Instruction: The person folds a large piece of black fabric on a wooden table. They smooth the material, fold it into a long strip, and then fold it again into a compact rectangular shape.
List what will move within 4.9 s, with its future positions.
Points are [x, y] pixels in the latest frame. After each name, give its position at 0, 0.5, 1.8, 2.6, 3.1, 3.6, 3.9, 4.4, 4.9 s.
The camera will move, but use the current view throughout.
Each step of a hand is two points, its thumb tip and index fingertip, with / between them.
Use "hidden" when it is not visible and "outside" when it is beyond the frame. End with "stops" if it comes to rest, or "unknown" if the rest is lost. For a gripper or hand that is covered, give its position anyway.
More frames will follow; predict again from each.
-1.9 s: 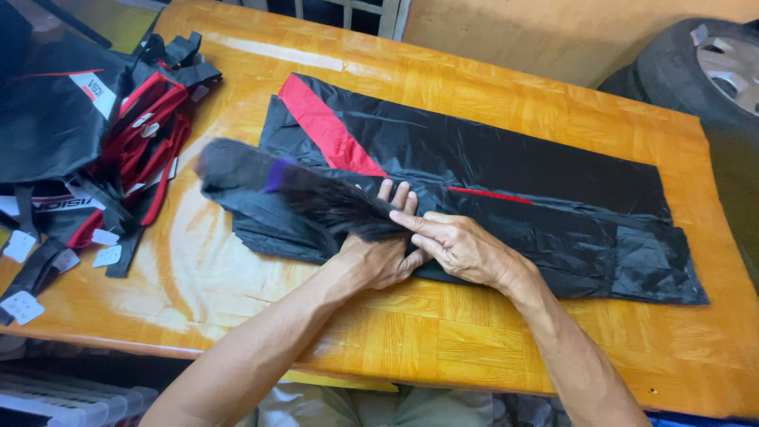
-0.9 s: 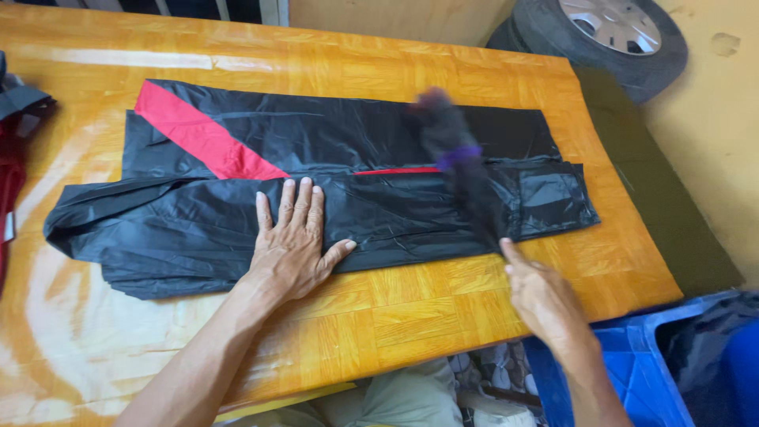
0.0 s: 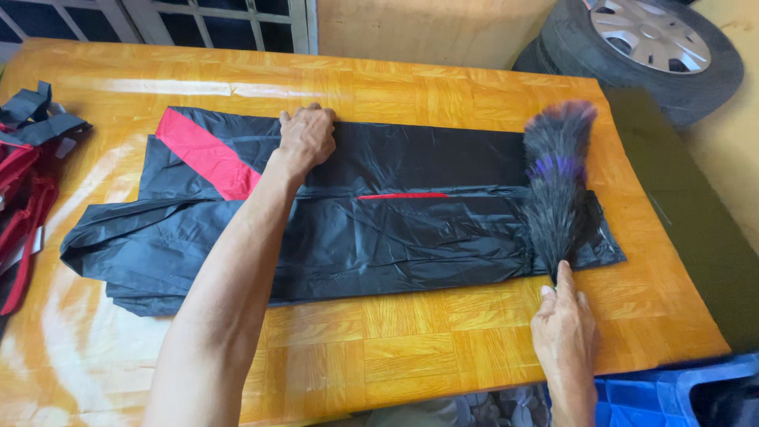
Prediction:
feather duster with green handle: [555, 208] [562, 201] [450, 248] [290, 206] [618, 223] stops
left hand: [327, 131]/[330, 128] [318, 131]/[326, 117] [343, 217]/[309, 178] [360, 290]/[360, 220] [361, 306]/[367, 259] [334, 181]/[333, 175] [336, 123]/[340, 102] [355, 217]/[348, 198] [354, 281]/[354, 276]
right hand: [547, 292]/[564, 265] [550, 289]/[568, 262] [516, 366]/[492, 309] [413, 325]/[396, 286] [601, 301]/[618, 275] [601, 301]/[618, 280] [599, 300]/[618, 278] [598, 303]/[618, 279] [601, 300]/[623, 282]

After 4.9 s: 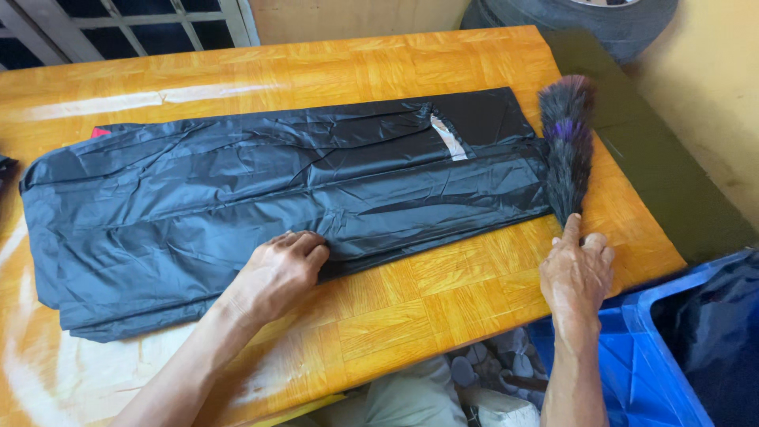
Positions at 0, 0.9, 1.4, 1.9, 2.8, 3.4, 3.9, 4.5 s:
black fabric garment with red stripe: [299, 199] [298, 196] [303, 204] [300, 163] [307, 215] stops
left hand: [318, 266]/[318, 260] [296, 132]/[292, 117] [283, 154]/[270, 119] [255, 98]/[261, 93] [216, 306]/[217, 281] [236, 287]/[236, 246] [306, 275]/[314, 243] [382, 240]/[385, 230]
right hand: [559, 240]/[578, 219] [556, 241]/[575, 218] [422, 185]/[412, 125] [358, 98]/[362, 92] [435, 212]/[423, 210] [518, 171]/[487, 145] [522, 210]/[565, 209] [549, 187]/[493, 178]

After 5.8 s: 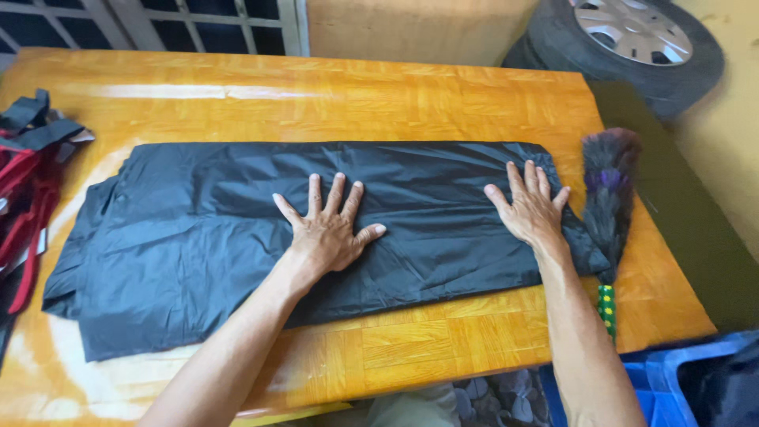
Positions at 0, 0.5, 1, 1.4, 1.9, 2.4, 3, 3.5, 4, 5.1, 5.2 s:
feather duster with green handle: [608, 216] [608, 216] [606, 220] [407, 179] [592, 217] [242, 215] [607, 263] [358, 294] [276, 273] [272, 190] [316, 178]
left hand: [384, 225]/[360, 189] [262, 189]/[219, 159] [354, 226]/[334, 181] [358, 230]/[334, 182] [361, 234]/[335, 187] [340, 234]/[289, 158] [353, 230]/[327, 176] [411, 360]/[366, 335] [367, 325]/[337, 280] [371, 327]/[333, 262] [372, 324]/[332, 261]
right hand: [491, 186]/[510, 166] [497, 184]/[515, 164] [592, 298]/[613, 282] [439, 287]/[446, 242] [570, 286]/[585, 254] [381, 317]/[361, 282] [601, 361]/[613, 326] [451, 368]/[429, 331] [373, 275]/[346, 255] [342, 238]/[330, 214] [364, 245]/[356, 212]

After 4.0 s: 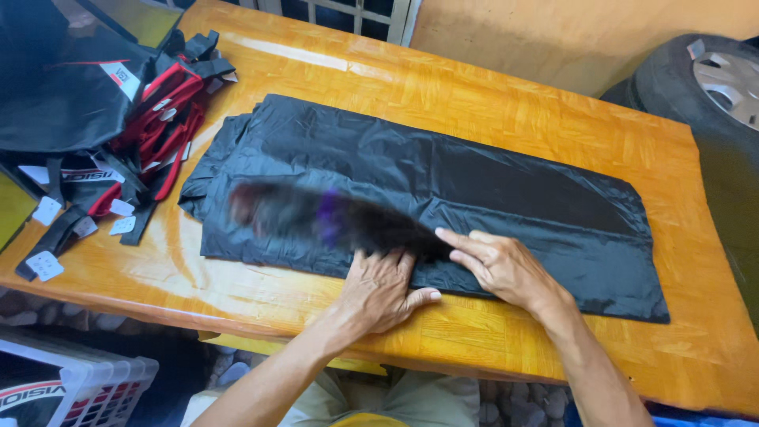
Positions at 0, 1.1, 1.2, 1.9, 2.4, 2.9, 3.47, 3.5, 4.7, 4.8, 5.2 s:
black fabric garment with red stripe: [427, 208] [427, 208] [427, 208] [427, 208] [427, 208] [424, 201] [423, 197] [424, 197] [458, 227] [436, 231] [410, 199]
feather duster with green handle: [374, 228] [386, 157] [429, 155] [696, 260] [742, 272] stops
left hand: [442, 295]/[415, 253] [444, 298]/[418, 235] [444, 296]/[417, 234] [442, 304]/[426, 234] [420, 291]/[421, 244] [417, 289]/[414, 240] [390, 238]/[401, 229] [392, 236]/[401, 227] [409, 135]/[440, 118] [405, 140]/[422, 127] [390, 127]/[407, 104]
right hand: [455, 254]/[434, 230] [429, 217]/[421, 193] [449, 227]/[446, 197] [681, 337]/[695, 318] [610, 304]/[640, 274] [484, 255]/[479, 252] [476, 256]/[463, 235] [476, 254]/[462, 232] [587, 185]/[563, 176] [547, 177]/[535, 169] [494, 150]/[489, 130]

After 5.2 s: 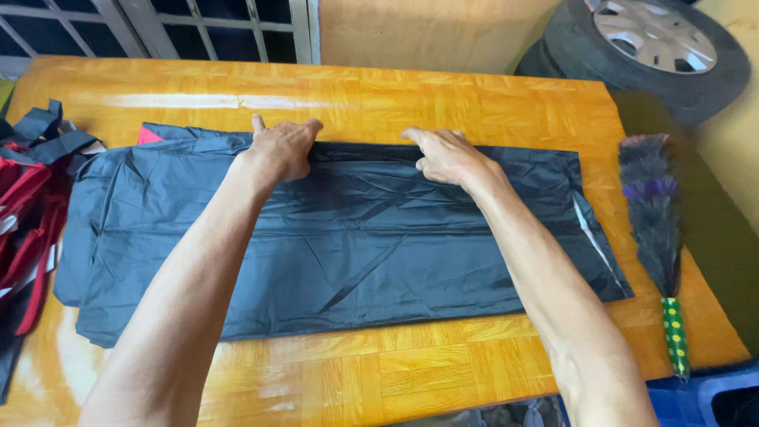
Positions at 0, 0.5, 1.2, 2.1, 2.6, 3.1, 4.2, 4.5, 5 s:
black fabric garment with red stripe: [344, 235] [342, 233] [348, 238] [346, 234] [352, 236] [341, 243] [341, 243] [341, 243] [380, 235]
left hand: [300, 163]/[313, 133] [372, 209]/[364, 178] [241, 180]/[241, 163] [255, 169]/[250, 154] [349, 246]/[330, 202] [344, 251]/[314, 199] [348, 250]/[318, 199] [462, 220]/[450, 179] [528, 210]/[517, 179]
right hand: [416, 162]/[407, 142] [371, 209]/[380, 181] [377, 206]/[384, 176] [392, 177]/[399, 170] [392, 172]/[399, 167] [335, 231]/[338, 187] [509, 203]/[530, 181] [511, 201]/[530, 182] [574, 180]/[574, 160]

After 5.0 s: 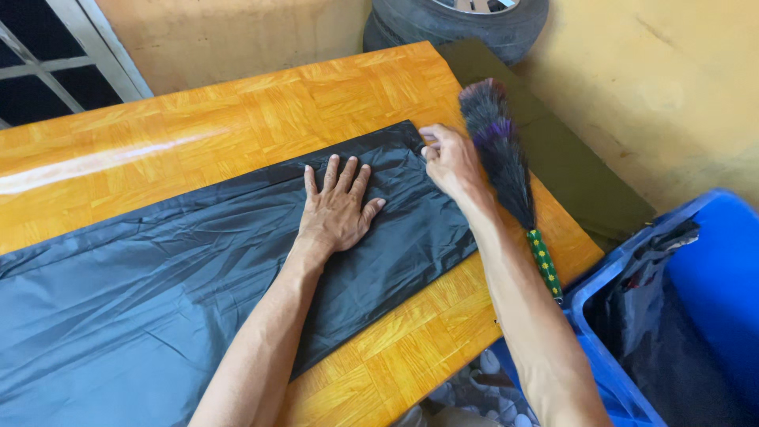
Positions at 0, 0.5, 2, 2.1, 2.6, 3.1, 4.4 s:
black fabric garment with red stripe: [213, 302] [222, 284] [222, 279] [222, 279] [224, 281] stops
left hand: [383, 200]/[367, 169] [385, 199]/[369, 169] [385, 202]/[368, 160] [385, 202]/[369, 160] [384, 200]/[364, 155] [381, 198]/[358, 147] [388, 201]/[380, 175]
right hand: [425, 149]/[418, 130] [408, 147]/[405, 147] [405, 150]/[413, 141] [405, 151]/[417, 146] [403, 161]/[409, 152] [412, 208]/[392, 184] [396, 147]/[402, 148]

